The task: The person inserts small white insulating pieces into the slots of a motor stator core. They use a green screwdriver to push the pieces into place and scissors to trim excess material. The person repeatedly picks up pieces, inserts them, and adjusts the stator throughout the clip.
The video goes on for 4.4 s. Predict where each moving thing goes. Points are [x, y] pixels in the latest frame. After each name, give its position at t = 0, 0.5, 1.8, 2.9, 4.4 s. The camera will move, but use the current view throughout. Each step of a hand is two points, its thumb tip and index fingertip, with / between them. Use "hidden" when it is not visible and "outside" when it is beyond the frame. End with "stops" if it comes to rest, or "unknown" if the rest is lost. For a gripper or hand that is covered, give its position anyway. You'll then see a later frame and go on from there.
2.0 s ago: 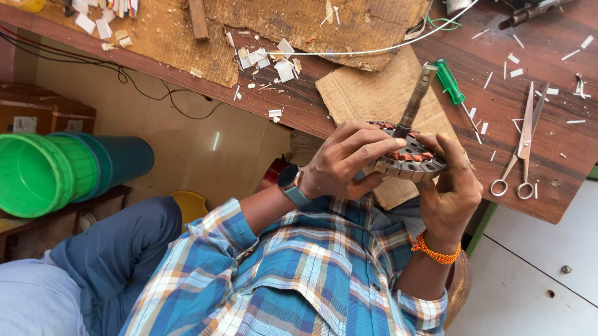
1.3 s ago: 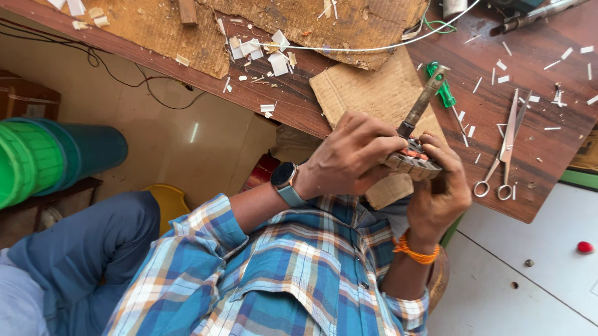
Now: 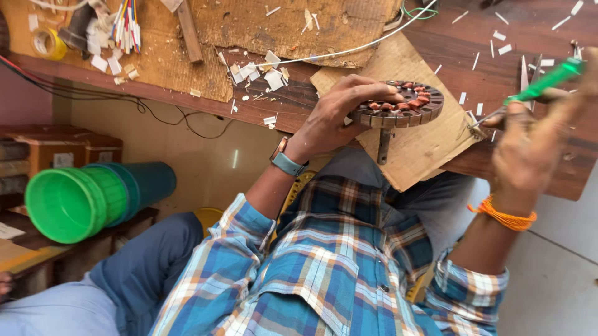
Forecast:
motor stator with shaft: [395, 105] [399, 105] [401, 90] [409, 96] [403, 99]
green screwdriver: [540, 86] [516, 142] [472, 148] [441, 109] [472, 137]
left hand: [370, 125]/[392, 94] [378, 128]/[392, 99] [403, 102]/[413, 70] [411, 105]/[427, 72] [412, 115]/[424, 80]
right hand: [518, 109]/[566, 78] [539, 157]/[527, 154] [454, 139]/[469, 120] [470, 116]/[475, 104] [466, 131]/[470, 110]

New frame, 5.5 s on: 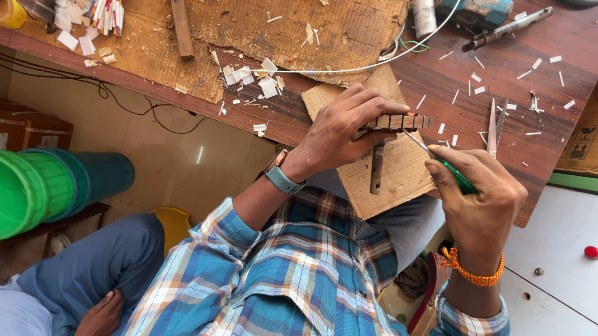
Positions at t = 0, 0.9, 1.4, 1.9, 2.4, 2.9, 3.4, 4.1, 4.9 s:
motor stator with shaft: [390, 122] [390, 140] [389, 133] [385, 125] [381, 117] [398, 116] [398, 125] stops
green screwdriver: [450, 170] [464, 170] [463, 168] [422, 176] [461, 127] [479, 175] [392, 188] [391, 152] [390, 148]
left hand: [392, 139]/[406, 109] [388, 152]/[415, 132] [387, 149]/[406, 123] [383, 139]/[395, 117] [383, 137]/[393, 113] [389, 132]/[406, 111] [383, 143]/[411, 118] [382, 141]/[414, 116] [381, 142]/[424, 125]
right hand: [429, 161]/[437, 146] [432, 163]/[440, 153] [430, 152]/[438, 151] [407, 159]/[417, 162] [432, 129]/[439, 130] [504, 177]/[482, 163] [397, 174]/[395, 158] [388, 157]/[391, 139] [388, 153]/[392, 136]

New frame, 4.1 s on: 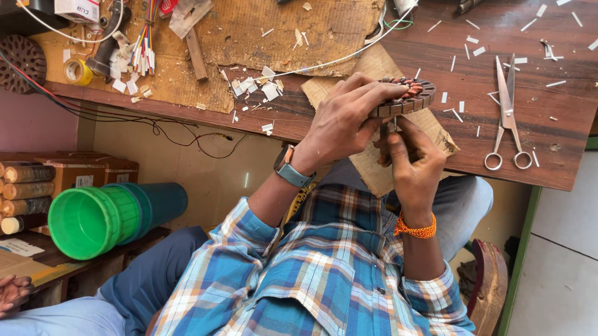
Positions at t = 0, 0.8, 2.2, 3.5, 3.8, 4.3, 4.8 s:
motor stator with shaft: [394, 98] [391, 98] [401, 103] [406, 104] [410, 111] stops
green screwdriver: [396, 131] [394, 126] [403, 130] [465, 91] [458, 86] stops
left hand: [381, 120]/[403, 86] [381, 121]/[413, 93] [391, 123]/[424, 100] [403, 123]/[401, 71] [402, 123]/[409, 58] [408, 120]/[420, 58] [400, 117]/[425, 62]
right hand: [392, 135]/[394, 117] [391, 131]/[392, 114] [399, 131]/[400, 117] [461, 78]/[465, 61] [430, 134]/[418, 93] [428, 126]/[424, 104] [448, 103]/[432, 75]

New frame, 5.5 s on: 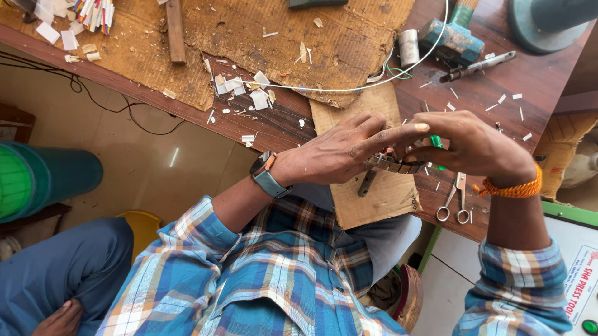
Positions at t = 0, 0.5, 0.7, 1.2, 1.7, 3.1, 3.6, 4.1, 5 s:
motor stator with shaft: [394, 160] [392, 158] [392, 156] [386, 160] [386, 150] [384, 147] [384, 147] [384, 147] [385, 132]
small white insulating piece: hidden hidden hidden hidden [540, 163] [370, 218] [368, 223] [381, 230] hidden
left hand: [376, 164]/[419, 123] [366, 167]/[412, 127] [364, 167]/[410, 125] [361, 169]/[405, 123] [366, 175]/[399, 127] [364, 228]/[373, 223] [367, 234]/[390, 213] [377, 214]/[399, 213] [387, 137]/[401, 77]
right hand: [413, 157]/[406, 138] [405, 148]/[402, 134] [411, 149]/[410, 129] [396, 158]/[393, 140] [554, 167]/[556, 166] [366, 216]/[372, 205] [369, 216]/[373, 210] [386, 219]/[387, 208] [409, 247]/[412, 242]

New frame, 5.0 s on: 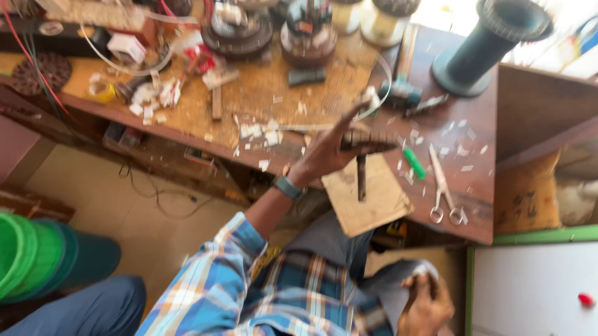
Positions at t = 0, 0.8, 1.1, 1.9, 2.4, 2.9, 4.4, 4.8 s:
motor stator with shaft: [364, 142] [366, 157] [369, 156] [370, 158] [375, 161] [373, 156] [384, 161] [382, 156]
left hand: [369, 151]/[364, 99] [371, 165]/[378, 137] [371, 165]/[379, 140] [374, 160]/[379, 146] [380, 162]/[384, 147] [379, 161]/[385, 141] [384, 171]/[379, 163] [387, 166]/[380, 159]
right hand: [421, 267]/[423, 262] [381, 173]/[383, 171] [377, 174]/[377, 173] [390, 160]/[396, 158] [394, 164]/[399, 161] [389, 158]/[391, 155] [393, 173]/[395, 168] [395, 161]/[392, 160]

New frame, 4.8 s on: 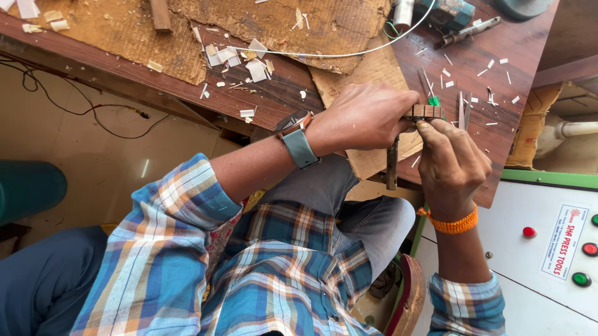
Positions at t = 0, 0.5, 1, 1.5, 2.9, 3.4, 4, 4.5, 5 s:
motor stator with shaft: [411, 113] [408, 110] [392, 138] [379, 146] [382, 137] [381, 135] [382, 138] [387, 137] [392, 123]
left hand: [411, 123]/[402, 112] [407, 120]/[402, 107] [383, 151]/[401, 123] [378, 159]/[384, 131] [365, 159]/[377, 132] [368, 156]/[385, 131] [380, 156]/[386, 138] [386, 159]/[391, 139] [393, 138]/[379, 96]
right hand: [426, 122]/[424, 123] [428, 124]/[425, 115] [392, 147]/[416, 121] [386, 158]/[403, 128] [383, 154]/[392, 133] [384, 154]/[396, 131] [390, 152]/[400, 139] [400, 154]/[411, 137] [400, 135]/[416, 124]

